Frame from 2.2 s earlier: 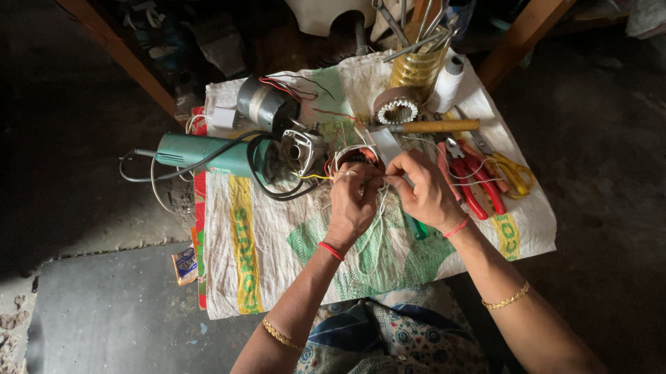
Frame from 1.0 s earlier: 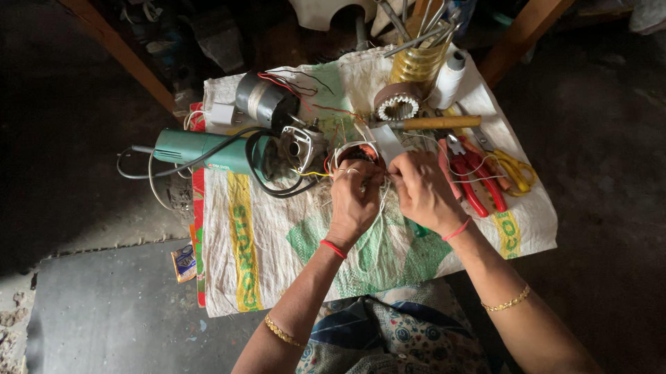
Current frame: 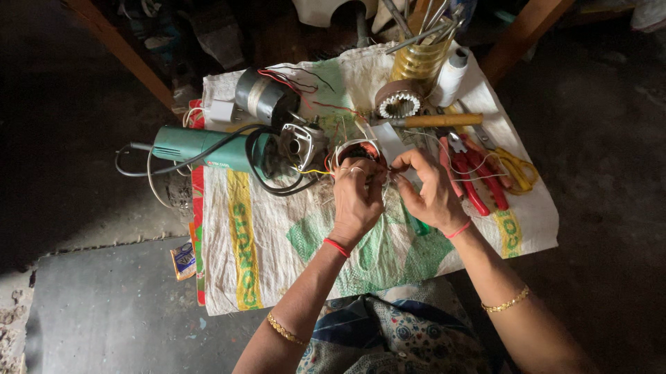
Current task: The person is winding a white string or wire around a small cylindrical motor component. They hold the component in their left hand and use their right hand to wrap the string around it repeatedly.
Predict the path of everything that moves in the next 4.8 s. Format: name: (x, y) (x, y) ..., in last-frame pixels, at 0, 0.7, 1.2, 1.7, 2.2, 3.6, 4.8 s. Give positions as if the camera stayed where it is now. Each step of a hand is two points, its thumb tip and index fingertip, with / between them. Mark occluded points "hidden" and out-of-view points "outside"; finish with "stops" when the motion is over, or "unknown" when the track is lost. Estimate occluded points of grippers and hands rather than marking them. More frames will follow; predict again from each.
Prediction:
left hand: (379, 176)/(379, 171) (378, 181)/(380, 175) (380, 177)/(380, 174) (379, 179)/(380, 175) (380, 179)/(381, 173) (380, 174)/(381, 171) (398, 196)/(386, 168)

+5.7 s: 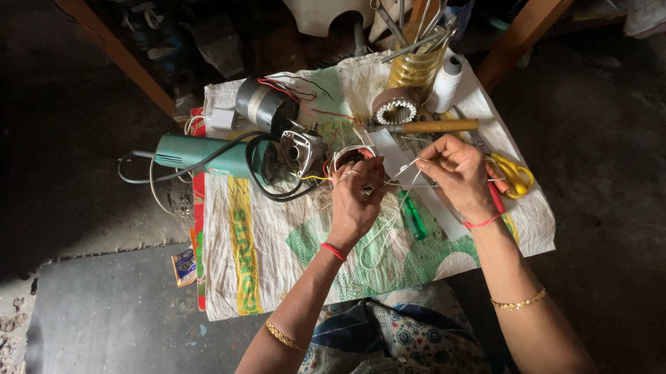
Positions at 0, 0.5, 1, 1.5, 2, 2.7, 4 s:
white string: (406, 169) (425, 164) (392, 193) (379, 201) (388, 200) (378, 187) (392, 187)
left hand: (385, 188)/(381, 159) (387, 187)/(382, 158) (372, 199)/(360, 157) (366, 192)/(366, 175) (369, 190)/(366, 169) (373, 192)/(368, 183) (368, 194)/(365, 186)
right hand: (420, 163)/(424, 160) (449, 146)/(452, 143) (400, 186)/(404, 182) (387, 192)/(384, 186) (384, 180)/(389, 184) (360, 151)/(373, 161) (356, 200)/(360, 204)

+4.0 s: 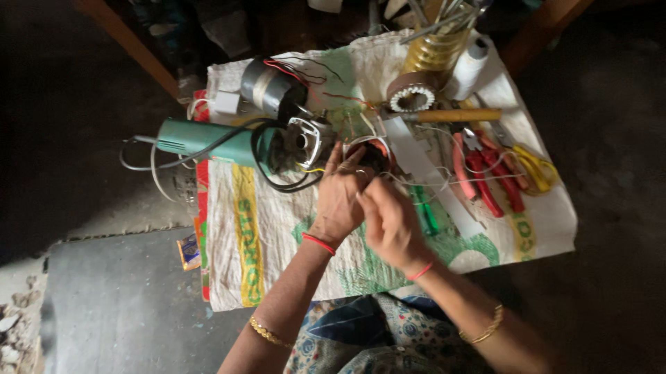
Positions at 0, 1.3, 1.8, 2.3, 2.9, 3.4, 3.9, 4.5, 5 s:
white string: (401, 184) (432, 186) (487, 158) (516, 168) (451, 196) (443, 178) (473, 168) (443, 182) (447, 161)
right hand: (363, 196)/(366, 201) (470, 189)/(472, 189) outside/(658, 112) outside (491, 165)/(498, 157) (501, 183)/(499, 177) (609, 79)/(612, 79) (476, 160)/(481, 141) (499, 154)/(494, 148)

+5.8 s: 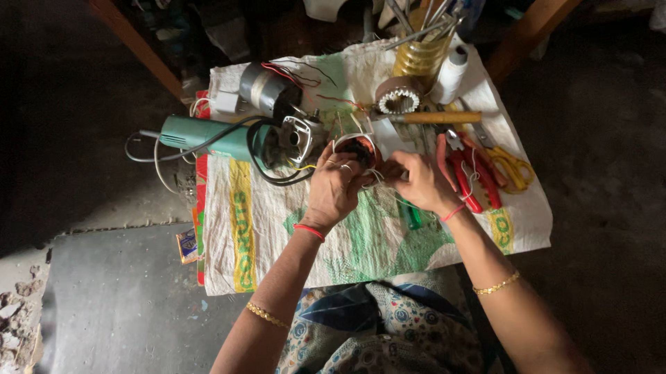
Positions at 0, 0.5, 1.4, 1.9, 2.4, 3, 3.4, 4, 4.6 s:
white string: (380, 177) (422, 162) (417, 166) (383, 198) (382, 202) (382, 199) (383, 195) (389, 195) (388, 192)
right hand: (390, 178)/(390, 170) (456, 145)/(449, 143) (447, 152)/(444, 148) (376, 255)/(376, 257) (371, 260)/(360, 238) (396, 201)/(399, 195) (397, 195)/(387, 178) (397, 189)/(401, 190) (403, 181)/(404, 180)

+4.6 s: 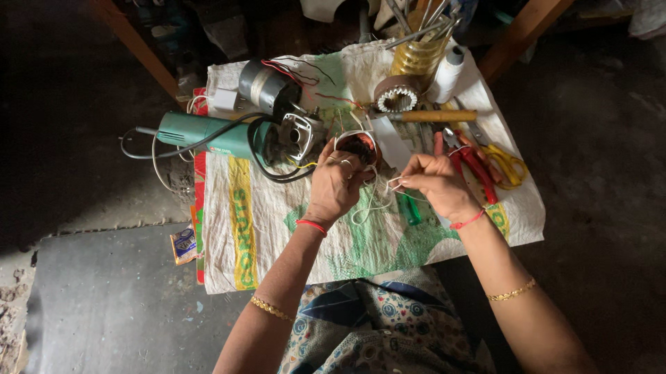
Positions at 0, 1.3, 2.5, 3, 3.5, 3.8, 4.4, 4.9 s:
white string: (390, 189) hidden (476, 125) (383, 166) (394, 170) (398, 172) (425, 168) (432, 146)

